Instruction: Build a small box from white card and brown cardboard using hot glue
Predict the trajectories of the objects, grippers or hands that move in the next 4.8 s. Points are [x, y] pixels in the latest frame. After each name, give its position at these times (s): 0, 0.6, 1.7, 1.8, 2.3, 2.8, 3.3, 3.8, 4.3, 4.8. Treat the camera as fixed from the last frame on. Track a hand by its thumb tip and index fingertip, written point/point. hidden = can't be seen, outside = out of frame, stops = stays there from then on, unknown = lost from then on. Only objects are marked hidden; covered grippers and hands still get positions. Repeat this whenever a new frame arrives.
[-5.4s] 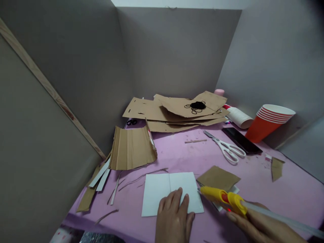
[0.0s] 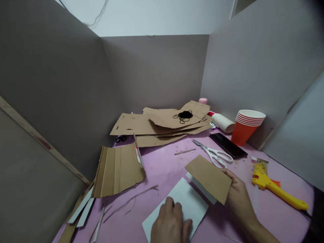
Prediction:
creased white card: [176, 212] [182, 215] [182, 219] [182, 219] [182, 219] [182, 219] [183, 220] [183, 220] [183, 225] [176, 227]
folded brown cardboard with white inside: [209, 179] [206, 182] [206, 185] [206, 185] [205, 185] [205, 185] [205, 185] [204, 187] [203, 189] [198, 190]
left hand: [179, 214]/[180, 212] [183, 213]/[185, 209] [185, 215]/[184, 212] [185, 215]/[184, 212] [186, 216]/[184, 212] [186, 216]/[184, 211] [186, 217]/[184, 211] [185, 217]/[184, 211] [182, 214]/[183, 203] [175, 188]/[175, 175]
right hand: [213, 182]/[215, 174] [210, 184]/[211, 178] [208, 188]/[209, 180] [208, 188]/[209, 180] [207, 187]/[209, 180] [209, 186]/[209, 180] [210, 186]/[209, 180] [211, 188]/[209, 181] [211, 190]/[208, 184] [209, 190]/[206, 184]

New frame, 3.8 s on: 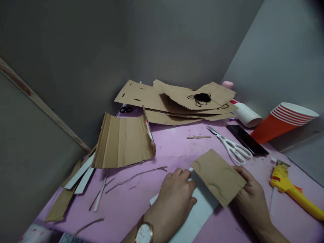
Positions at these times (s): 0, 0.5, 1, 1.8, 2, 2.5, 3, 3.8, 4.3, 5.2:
creased white card: [192, 206] [193, 211] [189, 215] [192, 213] [190, 214] [187, 216] [186, 217] [189, 214] [175, 199] [175, 199]
folded brown cardboard with white inside: [218, 176] [216, 178] [216, 180] [224, 179] [220, 180] [212, 182] [210, 182] [206, 181] stops
left hand: [196, 203]/[195, 197] [193, 199]/[194, 188] [191, 173]/[190, 159] [200, 162]/[207, 157] [198, 167]/[202, 161] [190, 174]/[188, 161] [193, 176]/[183, 162] [187, 192]/[193, 195] [209, 228]/[205, 217] [207, 228]/[204, 215]
right hand: [228, 180]/[226, 172] [227, 181]/[224, 174] [227, 182]/[222, 174] [227, 186]/[224, 176] [226, 185]/[223, 175] [225, 184]/[219, 177] [227, 186]/[218, 175] [226, 187]/[216, 176] [224, 187]/[215, 179] [225, 188]/[216, 179]

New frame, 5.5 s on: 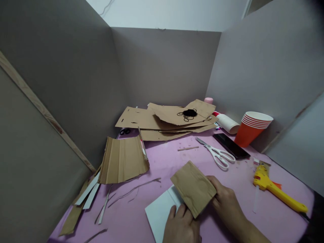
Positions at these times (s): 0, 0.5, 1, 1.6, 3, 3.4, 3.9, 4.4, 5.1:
creased white card: [172, 209] [172, 209] [171, 210] [171, 210] [171, 210] [174, 209] [178, 208] [182, 207] [188, 200]
folded brown cardboard with white inside: [193, 188] [194, 188] [193, 189] [194, 188] [193, 188] [193, 187] [195, 185] [197, 183] [204, 179]
right hand: [209, 191]/[202, 185] [208, 191]/[201, 185] [208, 191]/[201, 185] [208, 192]/[200, 184] [212, 195]/[205, 178] [214, 195]/[207, 177] [217, 197]/[211, 174] [218, 190]/[210, 175] [220, 187]/[215, 174]

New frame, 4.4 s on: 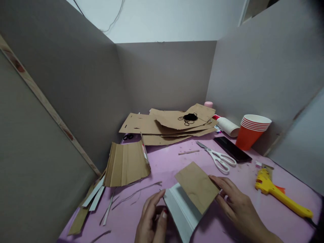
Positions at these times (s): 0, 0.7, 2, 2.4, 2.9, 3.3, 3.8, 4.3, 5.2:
creased white card: [183, 210] [188, 203] [177, 206] [174, 210] [169, 212] [172, 210] [174, 210] [175, 211] [174, 217]
folded brown cardboard with white inside: [197, 186] [204, 182] [192, 190] [189, 192] [187, 198] [188, 197] [187, 195] [189, 195] [195, 190]
right hand: [218, 193]/[209, 178] [219, 190]/[215, 178] [213, 201]/[204, 179] [230, 203]/[226, 184] [259, 194]/[256, 188] [216, 212]/[206, 193] [207, 208]/[192, 189] [213, 207]/[199, 198] [214, 199]/[208, 201]

